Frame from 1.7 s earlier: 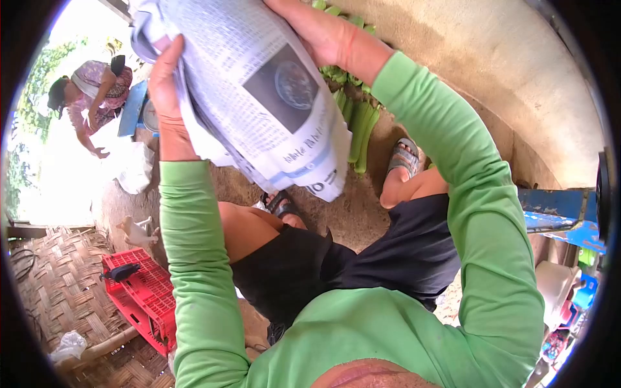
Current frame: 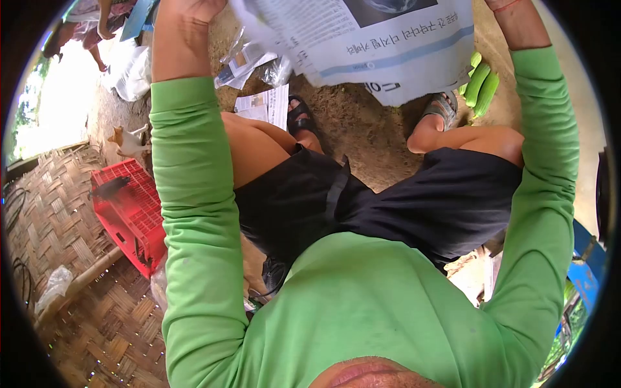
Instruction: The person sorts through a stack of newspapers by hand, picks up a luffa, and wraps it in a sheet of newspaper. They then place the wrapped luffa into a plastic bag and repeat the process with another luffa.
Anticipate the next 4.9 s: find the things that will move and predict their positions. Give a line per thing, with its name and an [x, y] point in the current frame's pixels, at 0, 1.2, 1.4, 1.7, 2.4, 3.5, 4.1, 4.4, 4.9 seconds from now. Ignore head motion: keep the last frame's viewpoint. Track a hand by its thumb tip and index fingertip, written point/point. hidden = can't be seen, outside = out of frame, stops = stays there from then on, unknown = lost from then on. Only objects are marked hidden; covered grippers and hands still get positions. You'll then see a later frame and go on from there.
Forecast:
stack of newspapers: [364, 44] [322, 91] [300, 74] [320, 102] [324, 115] stops
bundle of newspaper sheets: hidden hidden hidden hidden [310, 109] [296, 22] outside outside outside
left hand: outside [242, 36]/[237, 25] [236, 40]/[231, 28] [238, 42]/[234, 30] [241, 40]/[236, 28] [282, 38]/[266, 43] [300, 7]/outside [297, 20]/[312, 1] [259, 14]/outside
right hand: outside [319, 74]/[314, 68] [305, 73]/[306, 69] [312, 148]/[311, 125] [343, 121]/[342, 110] [330, 38]/[322, 36] outside outside [352, 4]/outside

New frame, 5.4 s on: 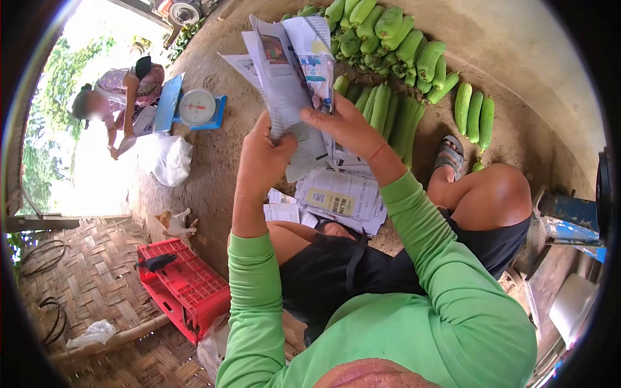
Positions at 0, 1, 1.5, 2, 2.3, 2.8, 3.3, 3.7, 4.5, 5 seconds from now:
bundle of newspaper sheets: [291, 87] [298, 85] [285, 93] [289, 108] [279, 151] [333, 188] stops
newspaper sheet with green logo: hidden [333, 66] [318, 71] [314, 77] [288, 119] [339, 179] [333, 181] [341, 182] [295, 130] [274, 159]
left hand: [293, 135]/[292, 113] [259, 135]/[257, 115] [256, 125]/[255, 114] [264, 133]/[250, 113] [241, 148]/[229, 135] [243, 157]/[227, 146] [243, 150]/[226, 141] [239, 152]/[224, 140] [290, 160]/[266, 118] [251, 123]/[258, 118]
right hand: [305, 112]/[305, 92] [335, 99]/[326, 82] [333, 106]/[329, 91] [337, 112]/[335, 99] [310, 141]/[306, 132] [356, 175]/[355, 165] [335, 174]/[332, 167] [331, 169]/[324, 161] [284, 112]/[278, 112] [292, 86]/[298, 77]

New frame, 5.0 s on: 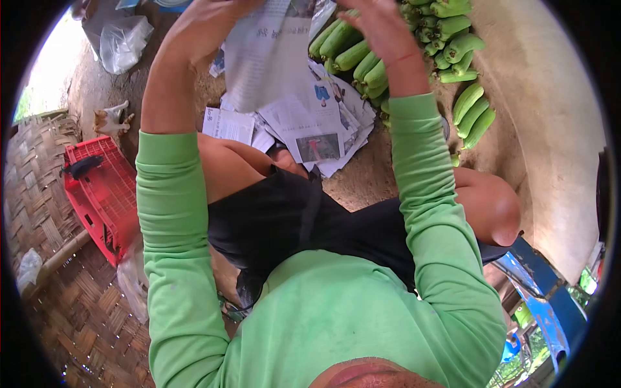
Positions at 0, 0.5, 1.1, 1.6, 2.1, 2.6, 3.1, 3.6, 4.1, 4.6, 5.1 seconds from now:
newspaper sheet with green logo: [270, 53] [279, 30] [285, 66] [304, 108] [297, 146] stops
left hand: outside [242, 4]/[247, 0] [218, 15]/[210, 8] [229, 17]/[219, 6] [303, 56]/[308, 30] [334, 108]/[336, 89] [331, 111]/[334, 97] [328, 110]/[330, 99] [329, 110]/[334, 101] [328, 112]/[332, 105] [326, 114]/[332, 99]
right hand: outside [324, 10]/[319, 10] [314, 63]/[319, 68] [322, 97]/[330, 94] [542, 329]/[547, 318] unknown

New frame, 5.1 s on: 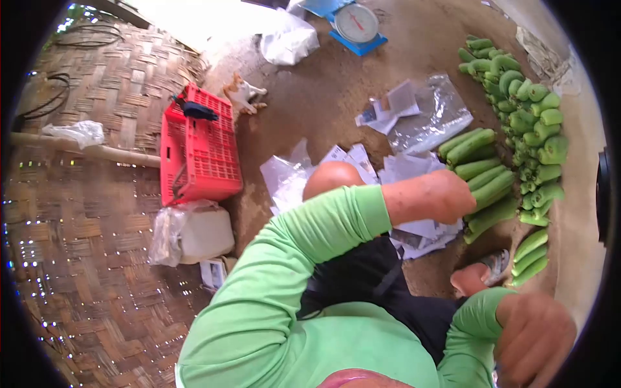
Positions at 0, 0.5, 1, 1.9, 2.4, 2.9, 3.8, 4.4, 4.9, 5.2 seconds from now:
newspaper sheet with green logo: [415, 225] [415, 225] [412, 195] [415, 203] stops
green luffa: [491, 191] [491, 191] [491, 191] [497, 192] [487, 191] [453, 190] [432, 192] [424, 199] [420, 205] [425, 208]
left hand: [450, 215]/[456, 205] [404, 90]/[397, 74] [405, 75]/[398, 66] [418, 105]/[412, 83] [441, 153]/[443, 128] [435, 212]/[433, 197] [412, 208]/[411, 189] [402, 206]/[407, 191] [401, 216]/[404, 199] [403, 216]/[410, 200]

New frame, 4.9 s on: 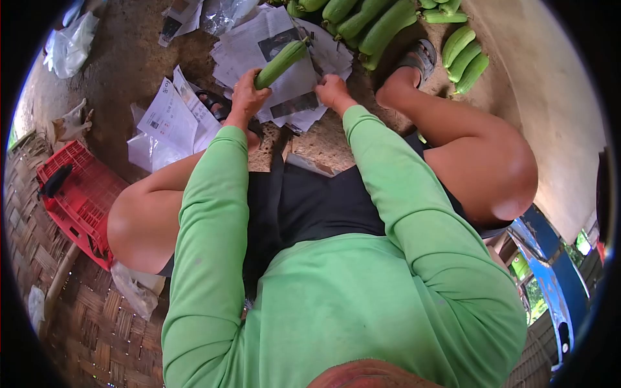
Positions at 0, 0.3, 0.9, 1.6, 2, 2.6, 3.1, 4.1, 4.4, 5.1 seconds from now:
newspaper sheet with green logo: [274, 66] [274, 66] [278, 56] [278, 51] [278, 52] [275, 61] [274, 74] [277, 68] [242, 54] [281, 41]
green luffa: [280, 64] [287, 66] [292, 80] [291, 77] [285, 75] [266, 84] [268, 78] [275, 65] [248, 65] hidden
left hand: [268, 90]/[259, 71] [270, 88]/[265, 67] [285, 111]/[285, 89] [279, 91]/[279, 86] [274, 89]/[271, 73] [262, 97]/[267, 82] [268, 82]/[264, 78] [280, 77]/[281, 41] [244, 72]/[249, 29] [255, 97]/[262, 39]
right hand: [314, 89]/[321, 84] [321, 87]/[325, 83] [321, 87]/[322, 92] [297, 77]/[309, 66] [303, 86]/[301, 89] [295, 81]/[293, 79] [290, 69]/[290, 65] [284, 76]/[280, 61] [252, 77]/[256, 61] [338, 74]/[305, 30]

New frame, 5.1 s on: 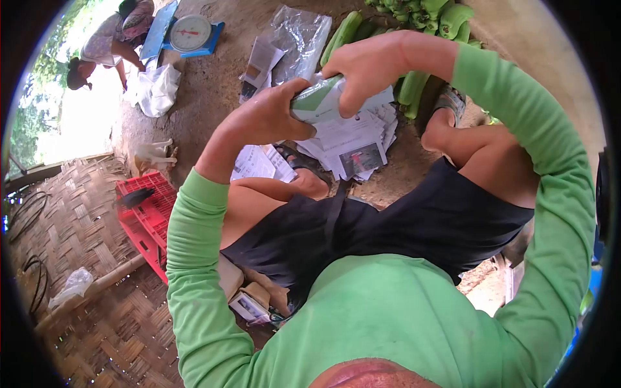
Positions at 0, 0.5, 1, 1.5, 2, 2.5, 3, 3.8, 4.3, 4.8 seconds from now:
newspaper sheet with green logo: [325, 99] [328, 101] [329, 99] [308, 101] [338, 70] [333, 58] [338, 38] [297, 56] [304, 65] [292, 81]
green luffa: [325, 99] [326, 102] [325, 101] [306, 100] [342, 72] [339, 61] [338, 38] [296, 56] [303, 65] [291, 81]
folded newspaper scrap: [259, 68] [259, 68] [259, 68] [259, 68] [259, 68] [256, 64] [320, 93] [287, 95] stops
clear plastic bag: [299, 44] [299, 44] [299, 44] [299, 44] [299, 44] [299, 44] [299, 44] [276, 56] [273, 54] [253, 57]
left hand: [312, 133]/[314, 98] [278, 115]/[340, 96] [288, 123]/[340, 111] [270, 100]/[306, 83] [253, 101]/[243, 84] [243, 93]/[238, 87] [302, 137]/[305, 126] [285, 72]/[281, 73] [286, 67]/[289, 70] [277, 69]/[277, 68]
right hand: [357, 113]/[337, 90] [366, 58]/[349, 49] [368, 65]/[354, 47] [366, 88]/[340, 67] [382, 69]/[369, 53] [373, 58]/[360, 43] [363, 45]/[361, 35] [305, 64]/[313, 66] [308, 76]/[316, 77] [290, 90]/[296, 88]

